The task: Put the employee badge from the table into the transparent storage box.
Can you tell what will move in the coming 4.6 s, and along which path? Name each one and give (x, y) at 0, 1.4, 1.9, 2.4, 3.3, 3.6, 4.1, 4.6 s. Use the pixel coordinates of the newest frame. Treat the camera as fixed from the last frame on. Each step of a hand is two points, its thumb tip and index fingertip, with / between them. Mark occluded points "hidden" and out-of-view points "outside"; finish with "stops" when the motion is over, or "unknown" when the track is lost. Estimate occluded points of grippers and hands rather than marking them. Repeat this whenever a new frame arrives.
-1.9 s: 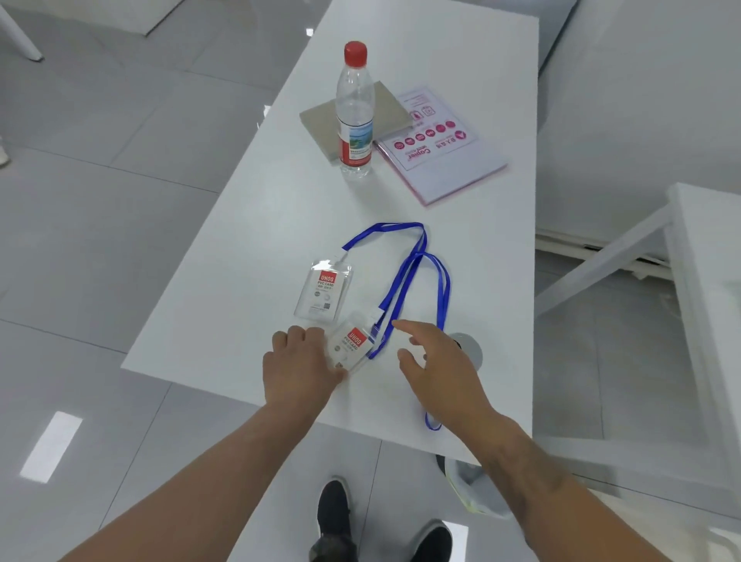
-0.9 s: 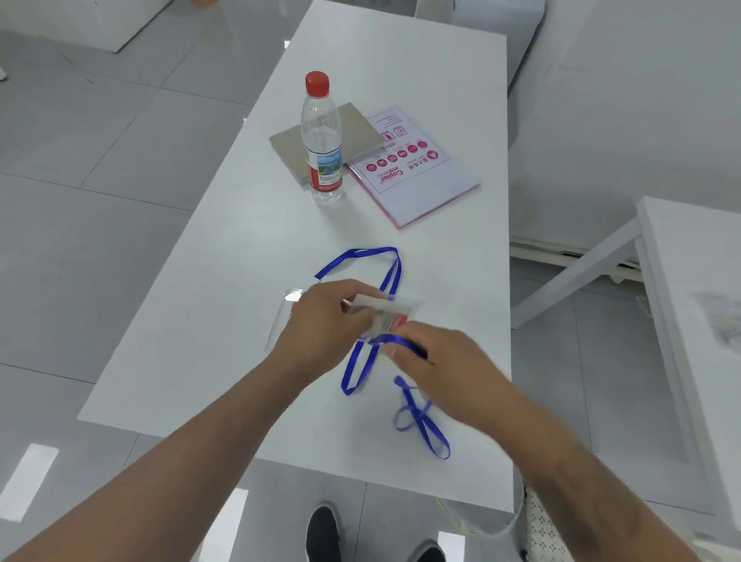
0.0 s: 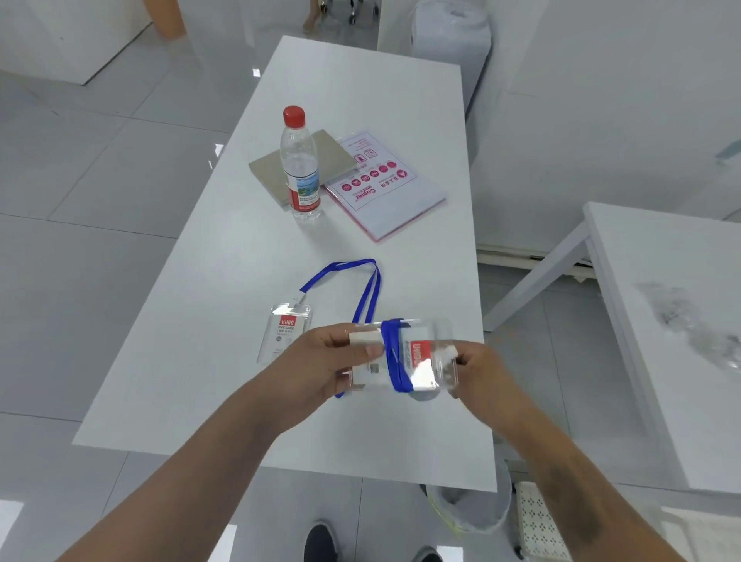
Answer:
employee badge with blue lanyard: (399, 356) outside outside outside outside outside outside hidden
left hand: (382, 353)/(393, 340) outside outside outside outside outside outside (736, 491)/(688, 440)
right hand: (431, 358)/(415, 364) outside outside outside outside outside outside outside

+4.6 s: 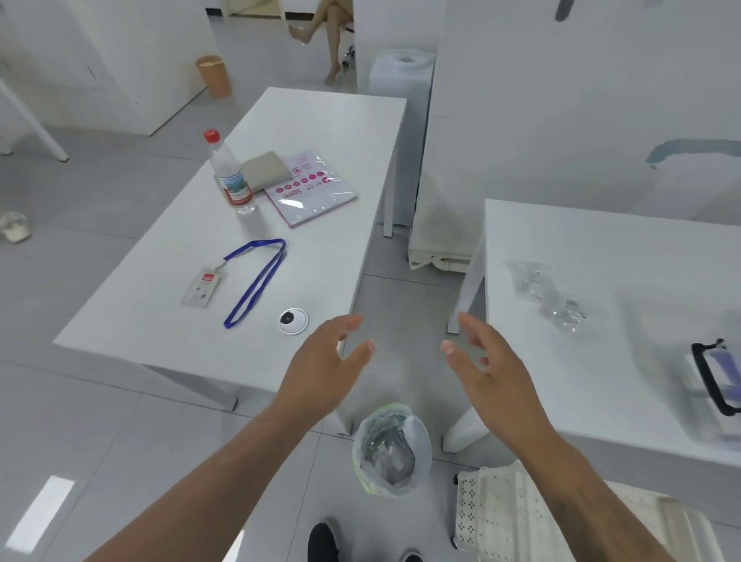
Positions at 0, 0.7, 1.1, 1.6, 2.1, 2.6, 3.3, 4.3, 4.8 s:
employee badge with blue lanyard: (203, 286) (203, 286) (204, 284) (200, 271) (212, 229) (208, 252) (209, 264) (245, 283) (370, 325)
left hand: (370, 339)/(364, 315) (182, 287)/(182, 278) (203, 296)/(186, 280) (190, 280)/(187, 273) (195, 224)/(200, 222) (194, 238)/(206, 238) (201, 254)/(207, 254) (228, 271)/(236, 268) (353, 315)/(358, 309)
right hand: (447, 341)/(456, 311) (217, 287)/(225, 273) (212, 274)/(206, 256) (199, 260)/(207, 255) (212, 253)/(201, 256) (219, 226)/(215, 234) (214, 237)/(208, 240) (237, 275)/(258, 268) (373, 314)/(391, 312)

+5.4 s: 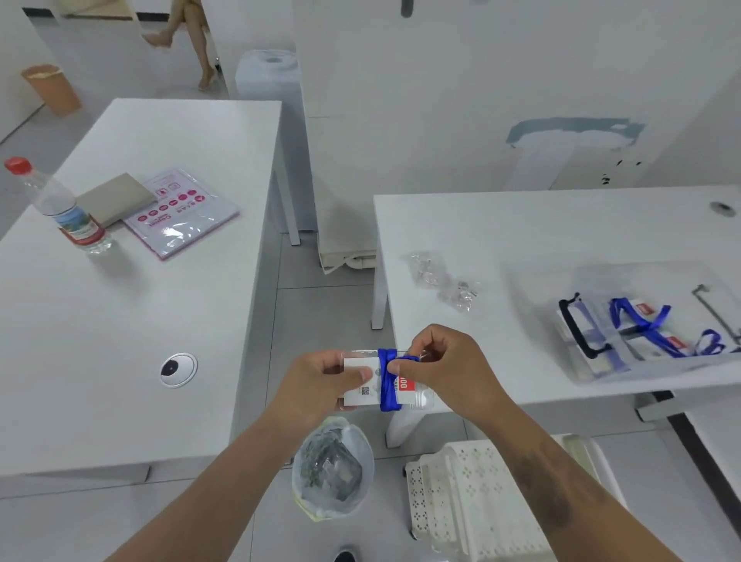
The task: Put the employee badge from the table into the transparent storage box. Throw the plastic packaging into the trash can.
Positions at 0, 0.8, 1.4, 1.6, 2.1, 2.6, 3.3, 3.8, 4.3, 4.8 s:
employee badge with blue lanyard: (386, 380) (690, 373) (692, 319) (657, 325) (631, 346) (624, 345) stops
left hand: (368, 372)/(369, 364) (676, 365)/(678, 368) (674, 297)/(694, 300) (644, 299)/(644, 301) (633, 306)/(630, 317) (683, 333)/(671, 313) (582, 424)/(567, 394) (520, 402)/(510, 380) (438, 310)/(432, 299) (442, 265)/(419, 248)
right hand: (392, 365)/(414, 361) (706, 362)/(725, 349) (699, 309)/(705, 298) (665, 314)/(669, 305) (631, 332)/(626, 327) (725, 317)/(701, 295) (712, 426)/(690, 396) (638, 422)/(628, 397) (518, 328)/(518, 316) (452, 285)/(470, 270)

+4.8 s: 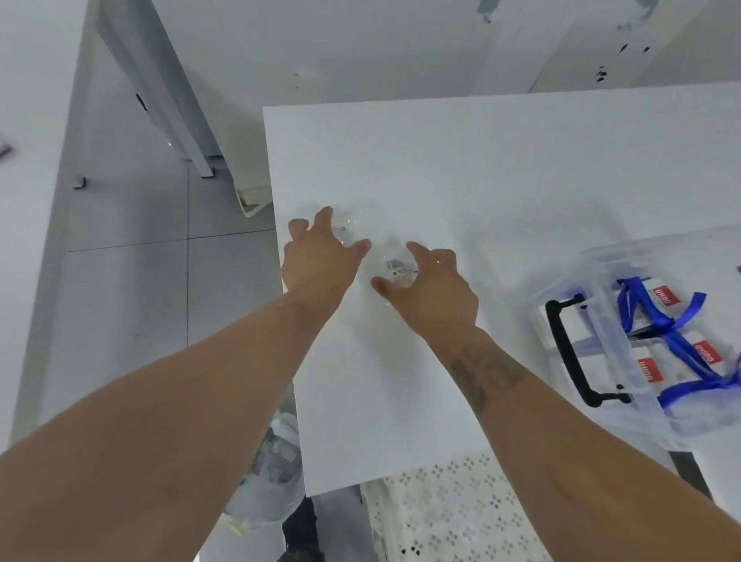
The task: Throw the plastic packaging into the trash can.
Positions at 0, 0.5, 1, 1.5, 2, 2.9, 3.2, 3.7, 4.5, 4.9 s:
larger crumpled clear plastic wrapper: (344, 228) (313, 250) (171, 461) (142, 552) (221, 485) (240, 494) hidden hidden hidden hidden
smaller crumpled clear plastic wrapper: (399, 269) (394, 286) (291, 471) outside (258, 481) (255, 502) hidden hidden hidden hidden
left hand: (363, 238)/(328, 207) (324, 264)/(310, 228) (189, 488)/(148, 426) outside/(121, 539) (232, 493)/(213, 472) (242, 493)/(231, 470) (239, 492)/(222, 465) outside/(152, 533) outside outside
right hand: (378, 276)/(409, 243) (378, 292)/(394, 275) (272, 497)/(302, 453) outside/(213, 530) (251, 491)/(264, 461) (261, 490)/(270, 462) (254, 489)/(268, 456) outside/(236, 526) outside outside

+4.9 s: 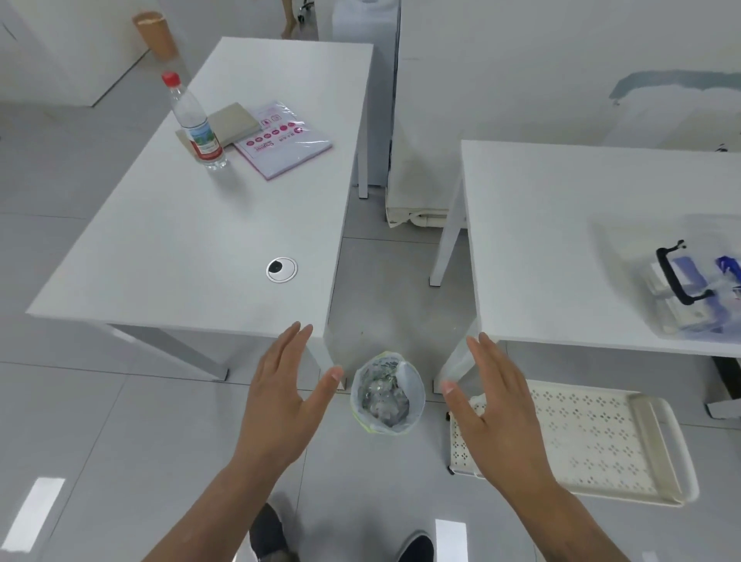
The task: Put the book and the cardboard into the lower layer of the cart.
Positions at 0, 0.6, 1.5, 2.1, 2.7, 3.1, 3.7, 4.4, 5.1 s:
left hand: (335, 367)/(308, 321) (124, 329)/(124, 287) outside outside (0, 186)/(28, 170) (17, 141)/(42, 141) (88, 116)/(108, 119) (159, 86)/(173, 90) (220, 98)/(241, 96)
right hand: (450, 380)/(469, 335) (254, 344)/(290, 305) (100, 311)/(139, 278) (12, 267)/(60, 242) (31, 213)/(70, 203) (28, 172)/(53, 169) (83, 155)/(100, 153) (138, 125)/(153, 129) (197, 103)/(219, 109)

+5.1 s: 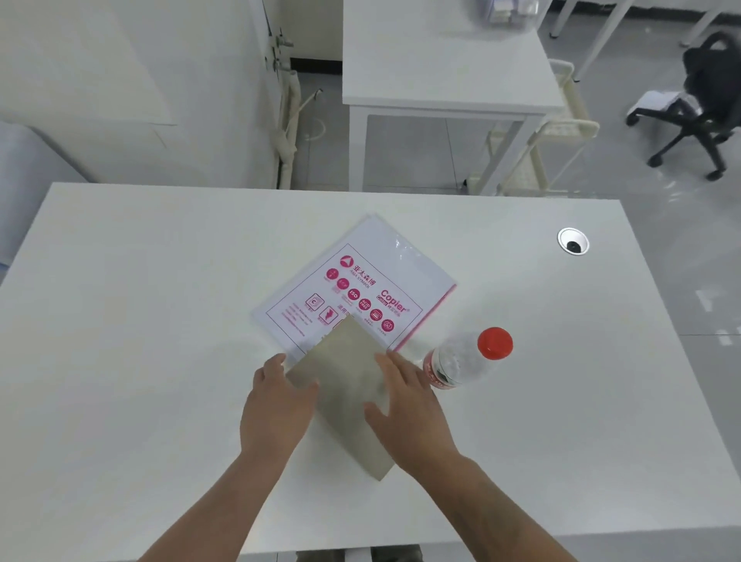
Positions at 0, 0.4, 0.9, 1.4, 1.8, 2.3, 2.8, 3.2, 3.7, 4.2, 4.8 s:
gray-beige book: (353, 392) (350, 398) (351, 324) (353, 332) (343, 346) (324, 326) (327, 320) (321, 315) (308, 327) (324, 339) (386, 433)
plastic-wrapped paper pack with pink print: (357, 293) (357, 293) (357, 293) (361, 308) (344, 318) (314, 287) (319, 282) (324, 275) (298, 272) (322, 269) (366, 376)
left hand: (313, 380)/(281, 356) (308, 374)/(296, 354) (355, 261)/(358, 240) (349, 279)/(326, 245) (332, 301)/(318, 292) (282, 299)/(277, 283) (270, 317)/(275, 282) (277, 320)/(276, 283) (262, 331)/(261, 301) (266, 313)/(253, 290) (315, 383)/(318, 362)
right hand: (368, 399)/(378, 349) (365, 378)/(385, 324) (376, 322)/(376, 320) (358, 348)/(382, 328) (372, 348)/(382, 351) (348, 325)/(364, 307) (355, 332)/(371, 306) (346, 327)/(359, 303) (345, 337)/(352, 324) (369, 329)/(374, 317) (451, 381)/(437, 382)

